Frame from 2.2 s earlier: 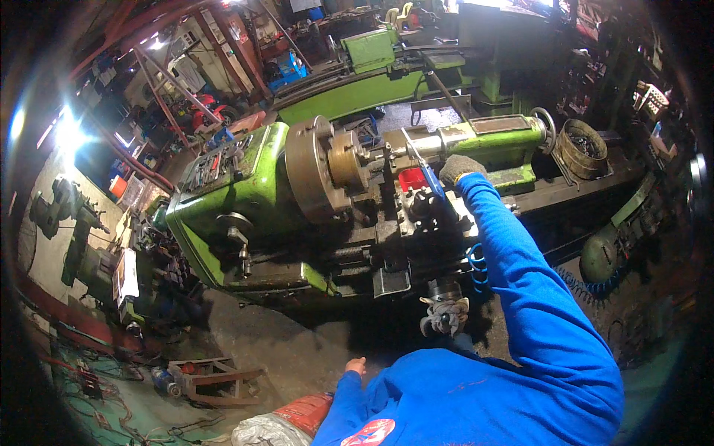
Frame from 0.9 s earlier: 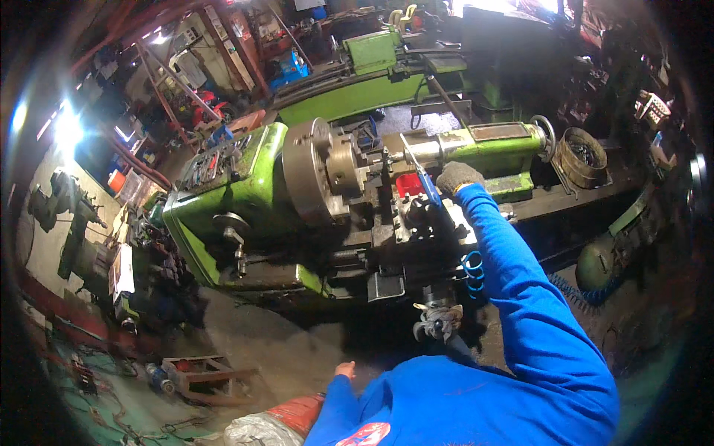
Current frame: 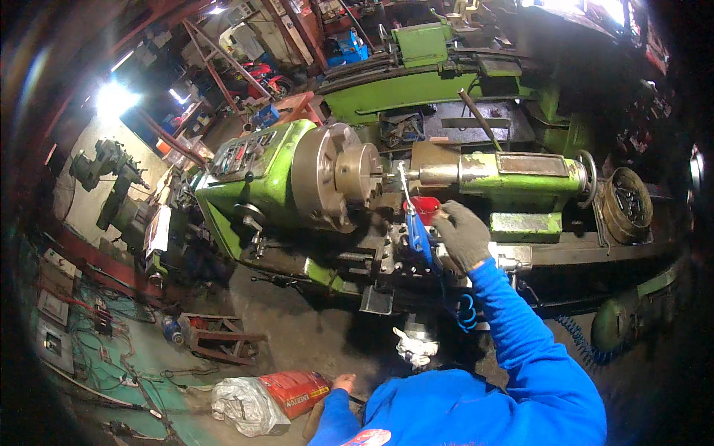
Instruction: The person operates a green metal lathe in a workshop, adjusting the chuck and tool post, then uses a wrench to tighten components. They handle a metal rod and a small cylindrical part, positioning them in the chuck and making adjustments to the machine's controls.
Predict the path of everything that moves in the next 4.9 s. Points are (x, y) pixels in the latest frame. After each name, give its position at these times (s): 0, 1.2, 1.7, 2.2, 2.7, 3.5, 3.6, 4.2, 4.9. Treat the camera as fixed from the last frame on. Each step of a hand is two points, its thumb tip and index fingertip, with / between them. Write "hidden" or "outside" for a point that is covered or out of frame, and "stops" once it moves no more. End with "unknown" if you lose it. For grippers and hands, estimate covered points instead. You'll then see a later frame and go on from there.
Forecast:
left hand: (355, 372)/(353, 374) (364, 368)/(359, 372) (371, 386)/(369, 388) (346, 314)/(352, 321) (341, 291)/(333, 289) (351, 304)/(342, 298) (355, 315)/(344, 307) (367, 349)/(366, 353) (359, 387)/(359, 389)
right hand: (439, 219)/(444, 210) (497, 406)/(501, 407) (507, 393)/(508, 396) (501, 403)/(506, 403) (498, 395)/(505, 393) (510, 402)/(515, 397) (506, 399)/(512, 395) (529, 341)/(535, 338) (454, 243)/(457, 231)

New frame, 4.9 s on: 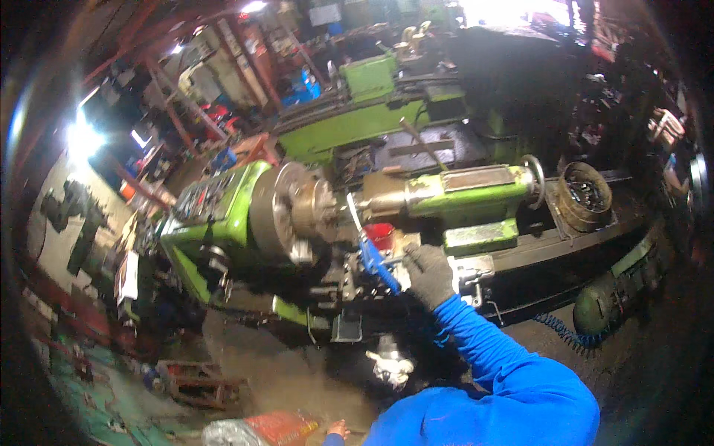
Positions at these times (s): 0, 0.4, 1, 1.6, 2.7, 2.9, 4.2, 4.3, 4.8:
small oil brush with red handle: hidden hidden hidden (373, 236) (395, 227) (400, 222) (349, 199) stops
left hand: (345, 417)/(346, 419) (348, 431)/(352, 435) (345, 441)/(349, 441) outside outside (379, 445)/outside outside outside (393, 445)/outside
right hand: (406, 262)/(408, 250) (411, 255)/(414, 244) (394, 235)/(388, 223) (384, 233)/(382, 233) (409, 218)/(406, 211) (419, 216)/(417, 216) (357, 190)/(358, 184) stops

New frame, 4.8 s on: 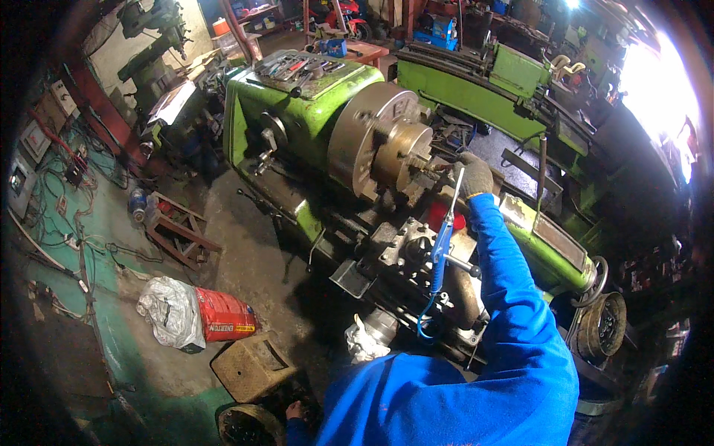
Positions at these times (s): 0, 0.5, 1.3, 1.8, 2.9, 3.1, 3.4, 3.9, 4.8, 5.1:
right hand: (456, 164)/(460, 157) (475, 169)/(472, 167) (454, 168)/(457, 161) stops

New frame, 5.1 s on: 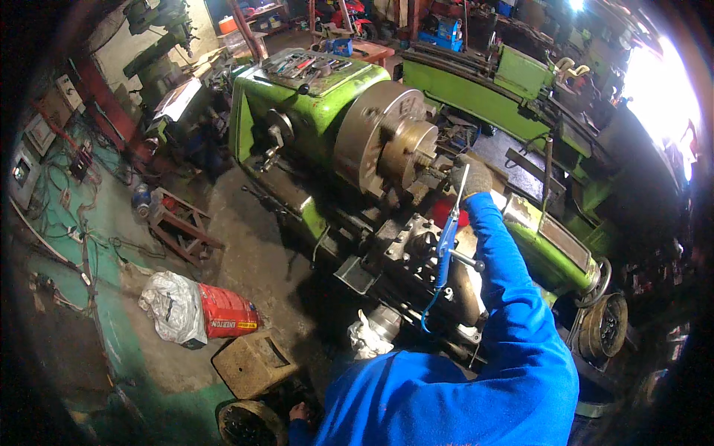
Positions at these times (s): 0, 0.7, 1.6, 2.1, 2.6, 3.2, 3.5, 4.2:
small oil brush with red handle: (443, 171) (443, 170) (457, 149) (458, 146) (448, 169) stops
right hand: (454, 169)/(457, 160) (454, 169)/(456, 161) (478, 164)/(472, 155) (477, 162)/(471, 157) (455, 166)/(461, 160) stops

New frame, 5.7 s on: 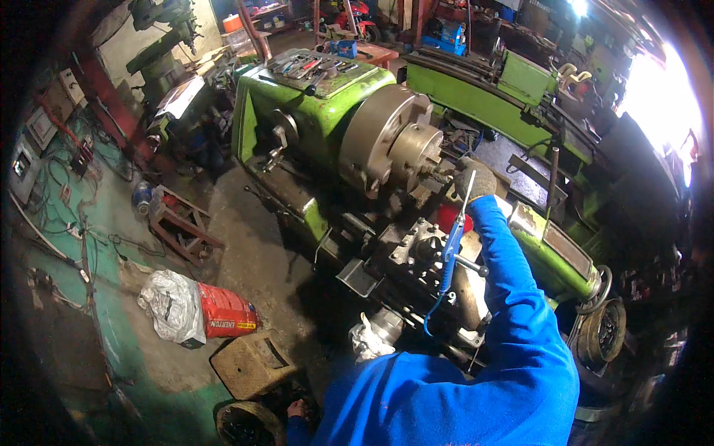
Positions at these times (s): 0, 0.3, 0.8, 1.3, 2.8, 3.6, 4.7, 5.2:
small oil brush with red handle: (451, 175) (450, 170) (449, 168) (451, 168) (446, 172) (450, 164) (461, 219) (461, 217)
left hand: (302, 395)/(304, 396) (302, 394)/(303, 395) (306, 396)/(305, 397) (305, 395)/(304, 396) (306, 398)/(306, 399) (314, 399)/(313, 400) (409, 260)/(404, 227) (429, 264)/(438, 243)
right hand: (455, 173)/(458, 167) (454, 170)/(456, 163) (455, 168)/(458, 160) (455, 166)/(460, 157) (454, 171)/(454, 167) (455, 164)/(458, 161) (474, 217)/(474, 217) (610, 287)/(621, 289)

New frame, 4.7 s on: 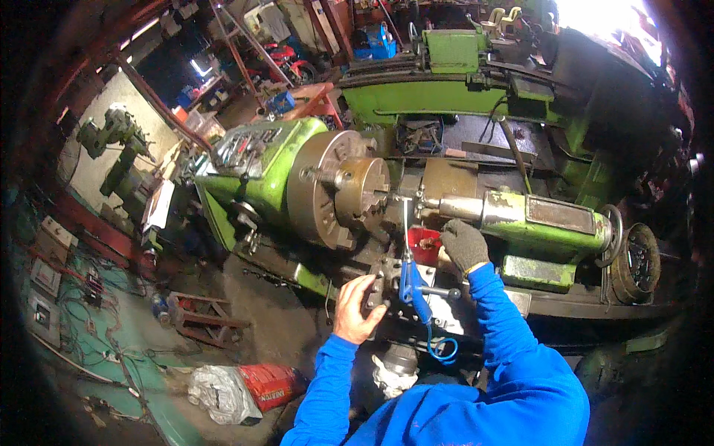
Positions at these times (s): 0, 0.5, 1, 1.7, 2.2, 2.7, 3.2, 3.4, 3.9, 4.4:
green lathe tailstock: (544, 229) (555, 228) (549, 230) (572, 233) (566, 228) stops
bent metal lathe control lever: (327, 302) (327, 302) (327, 302) (327, 302) (327, 302) (340, 309) (330, 293) (329, 294) (335, 305) (334, 298)
left hand: (387, 307)/(372, 277) (413, 299)/(412, 277) (407, 303)/(405, 285) (409, 298)/(403, 283) (354, 291)/(348, 277) (348, 318)/(352, 329) (331, 292)/(336, 299) (330, 296)/(335, 303) (340, 315)/(345, 325) (341, 308)/(338, 316)
right hand: (444, 233)/(446, 231) (623, 224)/(636, 218) (619, 225)/(631, 221) (631, 221)/(639, 216) (478, 252)/(486, 235) (475, 263)/(492, 261) (472, 262)/(488, 269) (466, 258)/(481, 263) stops

